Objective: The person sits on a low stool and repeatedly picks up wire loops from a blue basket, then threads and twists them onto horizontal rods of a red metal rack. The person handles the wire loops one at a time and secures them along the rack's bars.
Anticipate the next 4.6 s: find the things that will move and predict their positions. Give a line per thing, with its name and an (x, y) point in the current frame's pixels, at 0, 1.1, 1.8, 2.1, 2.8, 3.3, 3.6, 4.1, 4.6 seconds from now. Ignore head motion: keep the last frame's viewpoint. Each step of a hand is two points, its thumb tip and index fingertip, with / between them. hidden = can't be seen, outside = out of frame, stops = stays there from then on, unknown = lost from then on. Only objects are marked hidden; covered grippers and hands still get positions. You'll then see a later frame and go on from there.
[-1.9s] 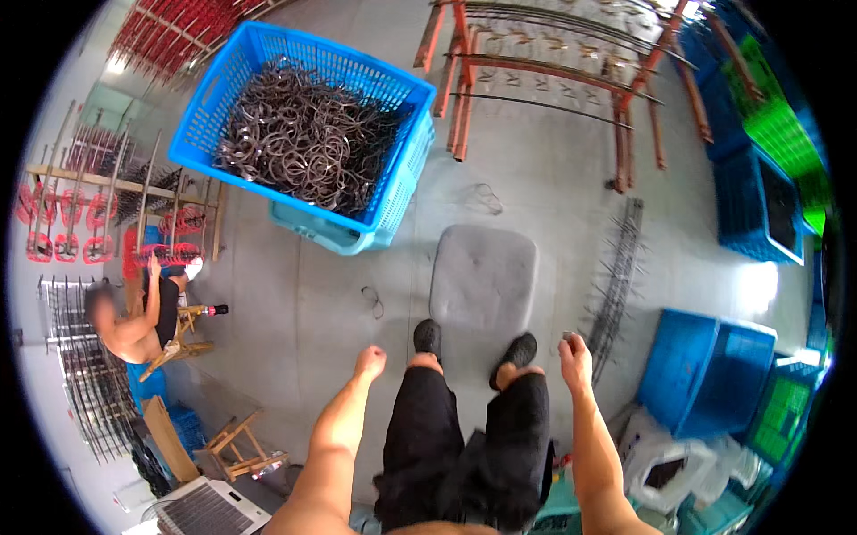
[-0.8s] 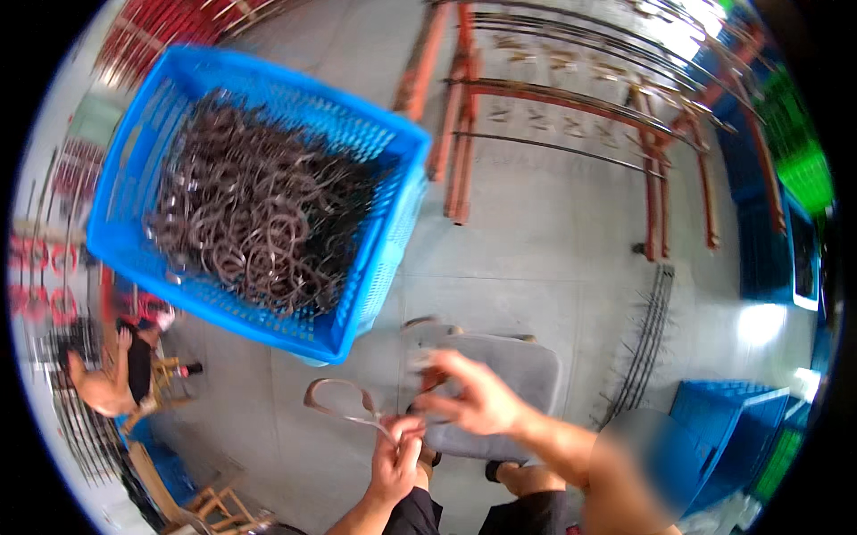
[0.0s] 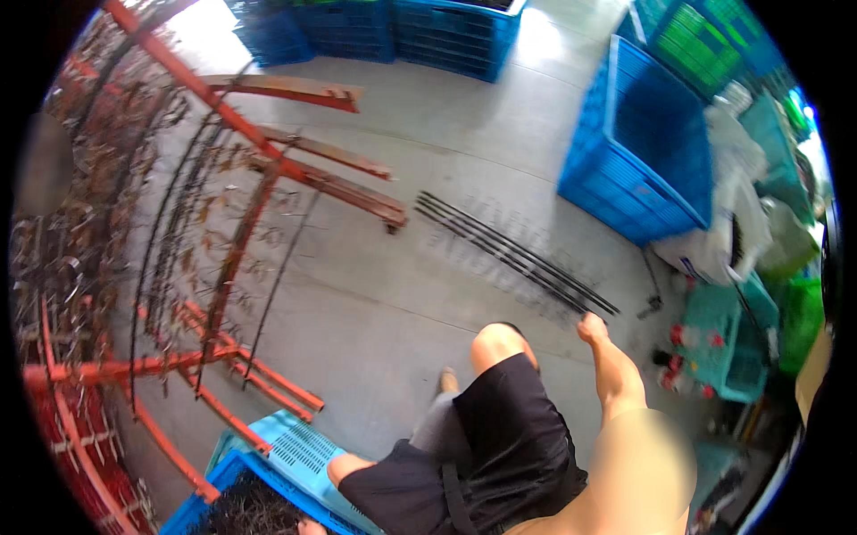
grey cushioned stool: (439, 423) (439, 423) (439, 423) (439, 423) (439, 423) (439, 423) (439, 423) (439, 423) (454, 389)
black rod with wire hooks: (506, 263) (306, 284) (367, 304) (351, 305) (314, 335) (316, 325) (319, 318) (325, 309) (322, 317)
left hand: (301, 514)/(308, 517) (258, 368)/(270, 365) (276, 389)/(282, 385) (289, 412)/(289, 403) (269, 407)/(274, 405) (270, 397)/(279, 392) (271, 395)/(294, 385) (293, 410)/(294, 406) (491, 500)/(507, 492)
right hand: (582, 321)/(585, 316) (325, 192)/(330, 199) (385, 204)/(381, 220) (370, 180)/(366, 194) (381, 163)/(380, 174) (390, 150)/(385, 160) (393, 147)/(387, 158) (389, 146)/(386, 161) (477, 302)/(488, 302)

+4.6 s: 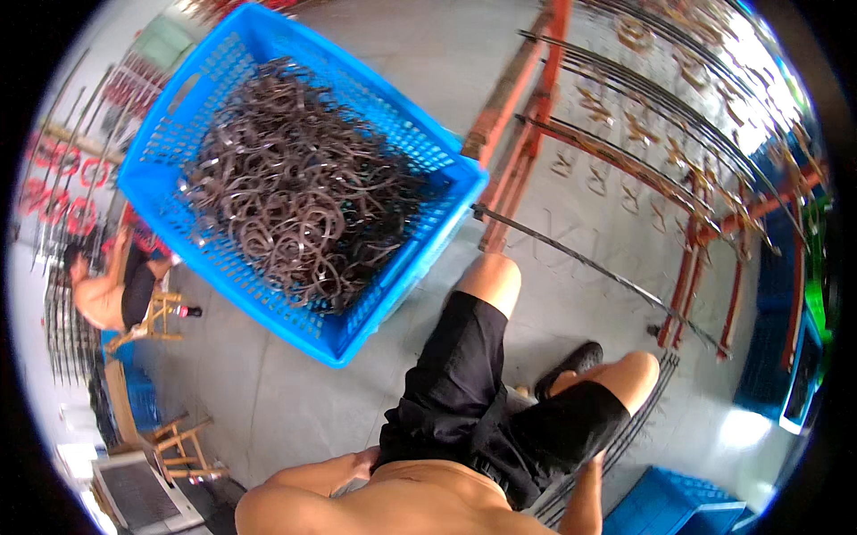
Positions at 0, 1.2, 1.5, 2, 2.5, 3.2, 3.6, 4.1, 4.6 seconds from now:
brown eyeglass frame: hidden hidden hidden hidden hidden (582, 360) (730, 353) (714, 328) (708, 326)
brown eyeglass frame: hidden hidden hidden hidden hidden (546, 355) (588, 392) (586, 367) (585, 366)
left hand: (380, 440)/(385, 451) (392, 354)/(394, 359) (379, 390)/(385, 392) (369, 382)/(371, 378) (365, 234)/(370, 236) (546, 339)/(559, 313) (576, 375)/(576, 375) (580, 354)/(576, 354) (575, 351)/(574, 353)
right hand: (600, 419)/(594, 426) (627, 341)/(623, 344) (538, 428)/(537, 428) (651, 453)/(652, 449) (529, 307)/(531, 292) (609, 352)/(613, 341) (737, 372)/(735, 366) (726, 346)/(722, 341) (717, 342)/(715, 335)

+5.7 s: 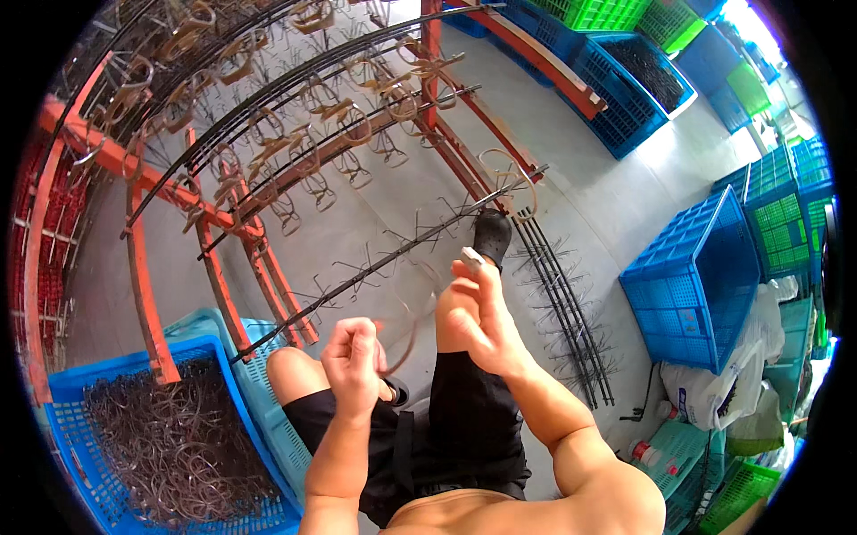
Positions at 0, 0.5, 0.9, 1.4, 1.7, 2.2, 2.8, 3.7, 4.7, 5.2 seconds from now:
brown eyeglass frame: (402, 321) (478, 197) (466, 194) (469, 197) (464, 195) (447, 205) (447, 206) (460, 204) stops
brown eyeglass frame: hidden hidden hidden hidden hidden hidden hidden (215, 395) (419, 218) (413, 221)
brown eyeglass frame: hidden hidden hidden hidden hidden hidden hidden (268, 440) (313, 378) (322, 379)
left hand: (373, 327)/(379, 326) (199, 405)/(190, 403) (225, 428)/(215, 432) (203, 414)/(203, 422) (212, 421)/(204, 424) (227, 421)/(225, 416) (223, 424)/(220, 425) (245, 445)/(258, 443) (322, 398)/(322, 392) (330, 393)/(331, 387)
right hand: (448, 309)/(467, 258) (504, 206)/(497, 203) (492, 199)/(483, 194) (498, 201)/(490, 196) (491, 199)/(481, 194) (463, 206)/(460, 199) (466, 205)/(463, 199) (306, 388)/(302, 366) (441, 215)/(434, 214) (439, 221)/(431, 219)

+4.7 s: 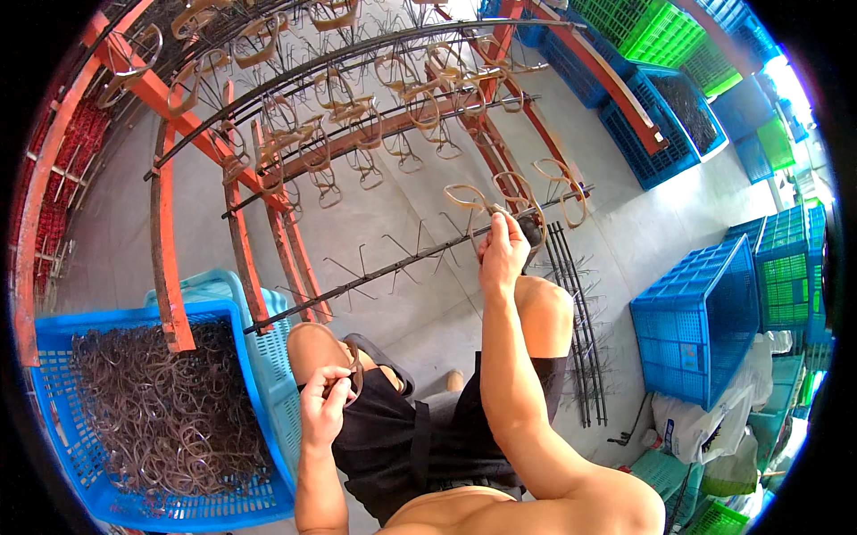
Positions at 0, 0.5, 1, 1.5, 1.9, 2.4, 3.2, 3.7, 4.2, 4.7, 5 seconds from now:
brown eyeglass frame: (341, 361) (351, 363) (364, 366) (377, 357) (371, 384) (422, 242) (398, 253) (408, 252) stops
brown eyeglass frame: hidden hidden hidden hidden hidden hidden hidden hidden (249, 369) (364, 264) (365, 263)
brown eyeglass frame: hidden hidden hidden hidden hidden hidden hidden hidden (246, 410) (262, 403) (271, 388)
left hand: (345, 383)/(345, 376) (354, 379)/(356, 372) (363, 377)/(359, 364) (354, 372)/(364, 377) (338, 373)/(351, 385) (223, 377)/(203, 379) (202, 385)/(192, 378) (218, 393)/(214, 390) (254, 415)/(243, 405) (231, 396)/(245, 388) (244, 379)/(257, 376)
right hand: (496, 215)/(488, 213) (495, 221)/(486, 218) (481, 225)/(478, 219) (484, 222)/(478, 215) (406, 352)/(401, 328) (444, 247)/(439, 238) (416, 254)/(417, 239) (420, 264)/(428, 253) (284, 370)/(278, 352) (387, 265)/(382, 262) (387, 262)/(380, 261)

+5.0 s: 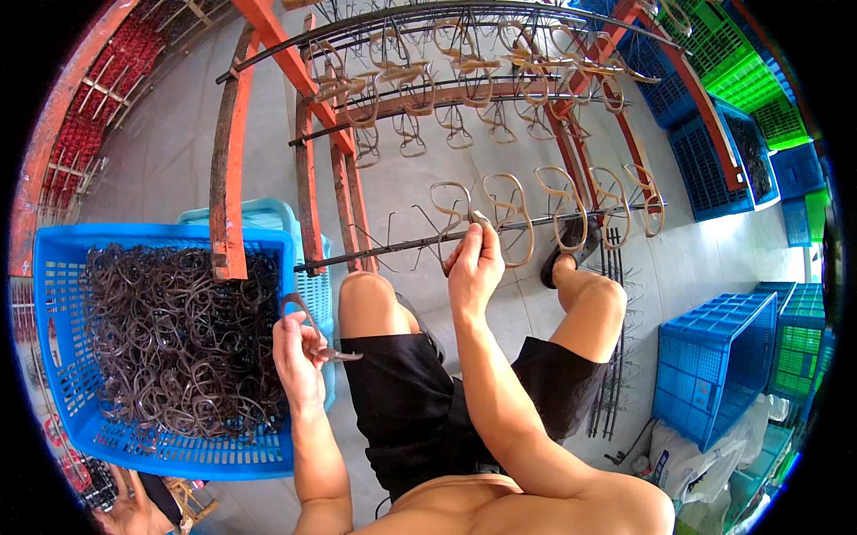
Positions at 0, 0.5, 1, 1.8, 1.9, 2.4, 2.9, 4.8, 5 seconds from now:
brown eyeglass frame: (453, 222) (450, 223) (431, 230) (450, 240) stops
brown eyeglass frame: (316, 337) (313, 319) (328, 316) (370, 314) (398, 317) (404, 240) (394, 237) (395, 256) (395, 256)
brown eyeglass frame: hidden hidden hidden hidden hidden hidden hidden (416, 303) (596, 232)
left hand: (287, 323)/(302, 321) (325, 336)/(313, 311) (329, 334)/(330, 324) (361, 329)/(355, 317) (376, 336)/(371, 326) (358, 258)/(355, 248) (361, 254)/(364, 249) (314, 340)/(298, 327) (259, 287)/(262, 278)
right hand: (474, 227)/(465, 224) (471, 230)/(461, 227) (443, 235)/(445, 224) (448, 258)/(461, 234) (424, 299)/(442, 258) (409, 253)/(408, 242) (402, 244)/(395, 241) (417, 293)/(411, 274) (617, 245)/(611, 233)

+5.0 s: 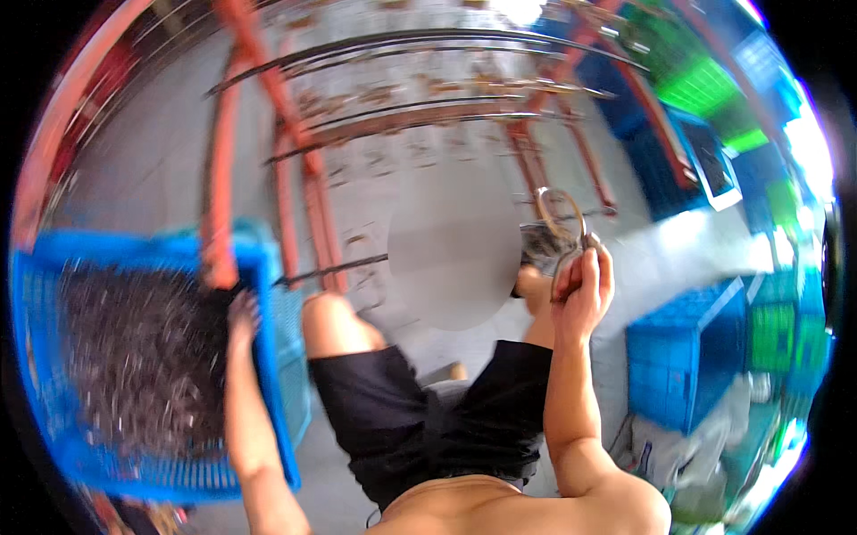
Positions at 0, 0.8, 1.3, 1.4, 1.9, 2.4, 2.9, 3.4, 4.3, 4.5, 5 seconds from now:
brown eyeglass frame: (562, 238) (584, 211) (580, 216) (579, 216) (597, 214) stops
brown eyeglass frame: hidden hidden hidden (214, 312) (471, 313) (582, 230) (566, 214) (554, 213) (571, 217) stops
brown eyeglass frame: hidden hidden hidden (206, 331) (413, 345) (475, 310) (468, 308) (468, 307) (498, 332) (527, 260) (511, 222)
brown eyeglass frame: hidden hidden hidden (208, 355) (399, 383) (439, 316) (466, 341) (466, 341) (462, 310) (436, 292) (376, 359)
left hand: (239, 301)/(240, 292) (174, 307)/(161, 295) (163, 320)/(168, 315) (168, 339)/(181, 334) (365, 344)/(389, 345) (426, 305)/(440, 307) (461, 337)/(464, 316) (456, 335)/(461, 325) (473, 333)/(465, 328) (435, 325)/(438, 309) (361, 380)/(363, 353)
right hand: (583, 248)/(577, 238) (607, 213)/(600, 210) (602, 210)/(596, 207) (605, 209)/(598, 206) (468, 335)/(472, 275) (587, 230)/(578, 227) (577, 216)/(568, 214) (564, 219)/(555, 217) (511, 322)/(503, 308) (534, 261)/(529, 266) (534, 231)/(525, 232)

